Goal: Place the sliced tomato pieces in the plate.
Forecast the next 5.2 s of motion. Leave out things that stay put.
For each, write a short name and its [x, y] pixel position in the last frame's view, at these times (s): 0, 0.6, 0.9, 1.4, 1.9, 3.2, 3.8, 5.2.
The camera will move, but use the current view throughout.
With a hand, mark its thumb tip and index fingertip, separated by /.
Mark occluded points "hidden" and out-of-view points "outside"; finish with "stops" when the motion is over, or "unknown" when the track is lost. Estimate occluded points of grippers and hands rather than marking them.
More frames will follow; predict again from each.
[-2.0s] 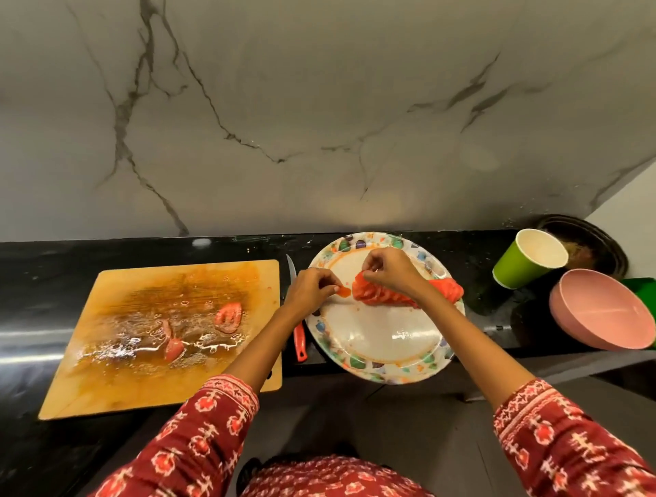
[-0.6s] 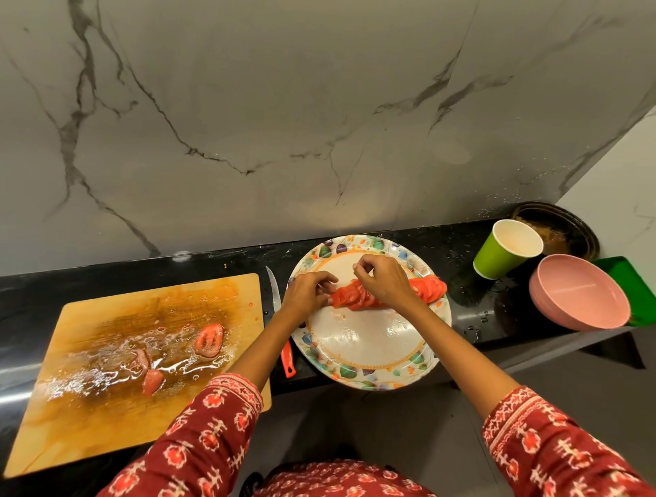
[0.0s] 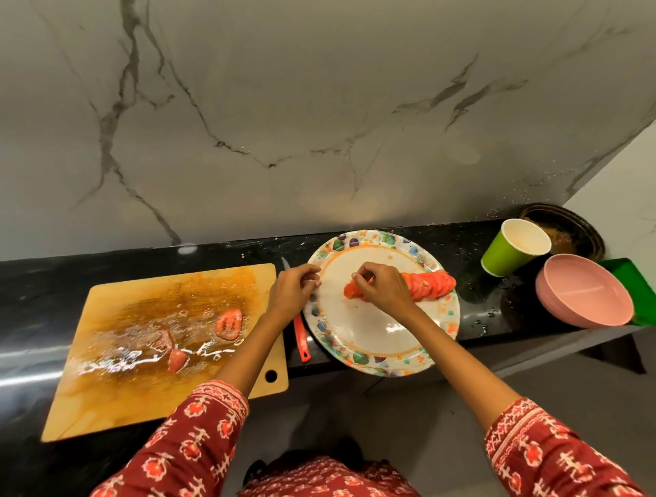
broken tomato slice: [176, 359] [176, 359] [173, 359] [205, 343] [217, 329] [347, 287] [344, 288] [339, 292]
left hand: [318, 280]/[319, 267] [145, 355]/[147, 332] [146, 347]/[152, 321] [167, 339]/[167, 333] [198, 326]/[200, 322] [343, 294]/[342, 276] [347, 295]/[344, 269] [191, 336]/[186, 307]
right hand: [355, 273]/[356, 278] [204, 344]/[209, 341] [164, 362]/[169, 344] [204, 347]/[204, 341] [238, 319]/[240, 314] [352, 274]/[351, 273] [375, 265]/[369, 255] [230, 328]/[232, 323]

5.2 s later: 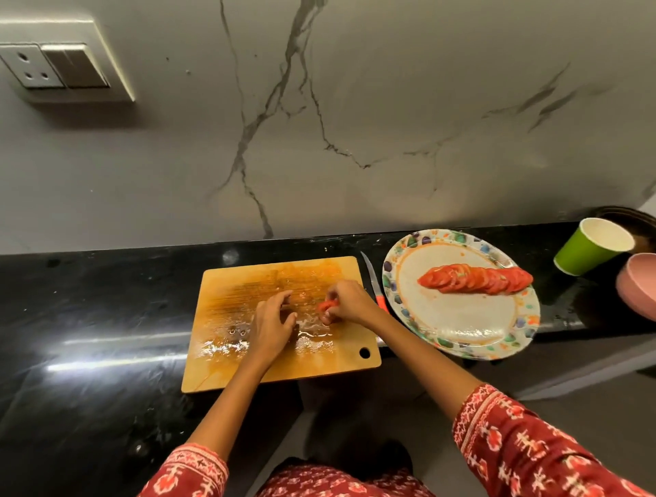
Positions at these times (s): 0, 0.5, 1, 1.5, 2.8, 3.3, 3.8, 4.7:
round tomato slice: [327, 308] [422, 276] [420, 278] [425, 276] hidden hidden hidden hidden
row of overlapping tomato slices: [477, 279] [477, 279] [477, 279] [470, 277] [466, 276] [463, 274] [476, 276] [476, 274]
left hand: [295, 314]/[289, 288] [365, 298]/[365, 277] [426, 292]/[423, 260] [436, 287]/[428, 257] [440, 291]/[430, 261] [438, 289]/[431, 261] [452, 291]/[446, 255] [453, 286]/[448, 254]
right hand: [327, 309]/[327, 304] [427, 271]/[431, 266] [457, 257]/[450, 254] [457, 263]/[450, 255] [445, 284]/[442, 249] [442, 283]/[438, 248] [462, 289]/[460, 250] [459, 284]/[460, 244]

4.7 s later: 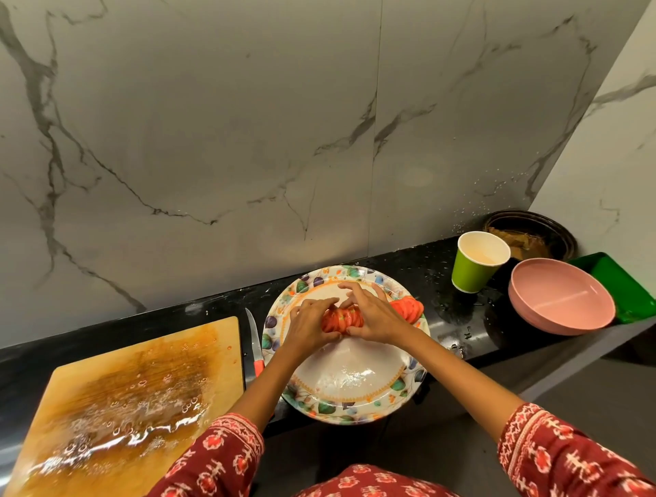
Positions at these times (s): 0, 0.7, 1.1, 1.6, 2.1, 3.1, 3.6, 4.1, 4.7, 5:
row of overlapping tomato slices: [354, 317] [352, 316] [354, 317] [357, 319] [358, 317] [361, 318] [370, 319] [374, 317] [382, 312] [383, 310]
left hand: [341, 331]/[335, 294] [351, 332]/[342, 290] [348, 333]/[341, 293] [354, 334]/[349, 298] [361, 327]/[353, 297] [372, 328]/[364, 291] [388, 332]/[378, 285] [397, 332]/[382, 288] [409, 325]/[391, 292] [406, 316]/[396, 297]
right hand: [343, 329]/[339, 284] [348, 329]/[344, 281] [354, 328]/[352, 287] [360, 330]/[356, 293] [360, 329]/[360, 283] [372, 326]/[371, 280] [389, 329]/[388, 280] [411, 323]/[419, 272] [409, 326]/[408, 279] [409, 323]/[407, 276]

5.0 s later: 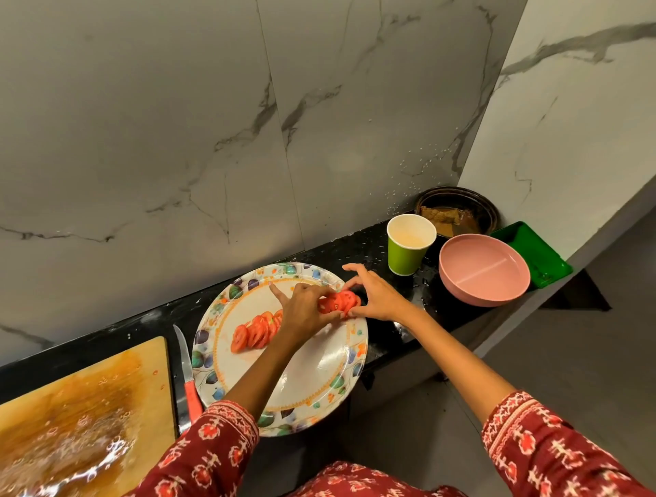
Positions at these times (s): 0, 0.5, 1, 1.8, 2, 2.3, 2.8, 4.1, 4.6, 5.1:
row of overlapping tomato slices: [320, 306] [305, 311] [288, 321] [300, 315] [300, 315] [300, 316] [273, 324] stops
left hand: [343, 309]/[333, 290] [324, 317]/[308, 285] [248, 351]/[233, 316] [240, 352]/[228, 321] [239, 351]/[227, 320] [241, 353]/[228, 321] [258, 348]/[242, 313] [257, 334]/[247, 307] [258, 333]/[248, 303] [254, 328]/[246, 303]
right hand: [347, 315]/[342, 267] [337, 317]/[333, 273] [297, 323]/[296, 292] [245, 343]/[231, 311] [244, 345]/[233, 306] [251, 347]/[240, 303] [259, 342]/[249, 296] [253, 338]/[246, 292] [258, 337]/[246, 293] [252, 338]/[244, 292]

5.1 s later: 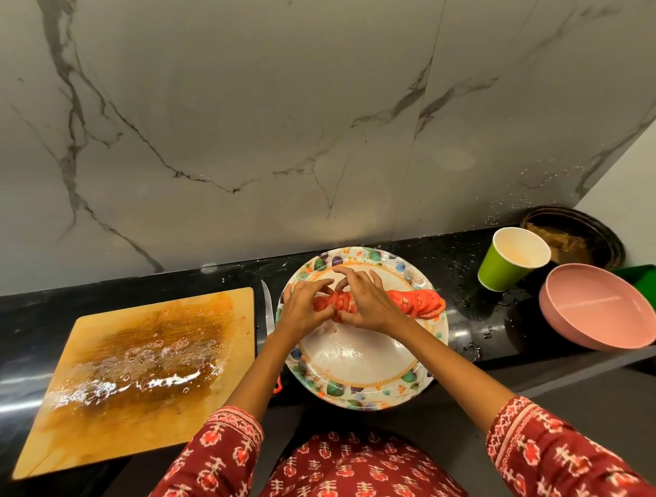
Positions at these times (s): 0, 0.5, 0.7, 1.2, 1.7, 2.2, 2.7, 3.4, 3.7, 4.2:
row of overlapping tomato slices: [353, 302] [348, 303] [351, 303] [362, 305] [362, 303] [366, 304] [371, 303] [374, 303] [374, 303] [380, 303]
left hand: [336, 303]/[331, 278] [335, 305]/[331, 279] [337, 307]/[332, 280] [340, 319]/[333, 279] [347, 316]/[340, 276] [352, 317]/[346, 274] [367, 316]/[360, 272] [377, 316]/[369, 274] [377, 315]/[371, 274] [394, 314]/[388, 273]
right hand: [333, 312]/[334, 268] [334, 304]/[333, 270] [340, 299]/[337, 269] [353, 303]/[350, 266] [348, 317]/[348, 268] [356, 315]/[355, 266] [365, 315]/[368, 266] [379, 315]/[384, 268] [376, 315]/[380, 270] [392, 314]/[399, 269]

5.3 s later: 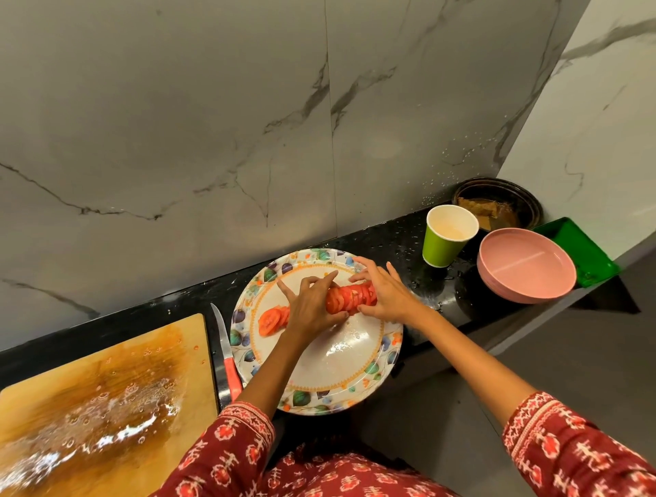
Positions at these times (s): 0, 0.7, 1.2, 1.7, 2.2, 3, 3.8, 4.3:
row of overlapping tomato slices: [336, 300] [343, 297] [342, 296] [341, 295] [341, 295] [340, 294] [342, 295] [351, 292]
left hand: [351, 309]/[335, 268] [359, 303]/[348, 266] [358, 300]/[345, 266] [358, 299]/[345, 267] [357, 299]/[344, 267] [354, 298]/[341, 266] [356, 302]/[343, 269] [363, 301]/[356, 273]
right hand: [355, 308]/[353, 259] [355, 309]/[357, 257] [353, 304]/[358, 254] [359, 298]/[359, 253] [357, 291]/[351, 257] [358, 288]/[350, 257] [364, 276]/[362, 246] [361, 305]/[357, 254]

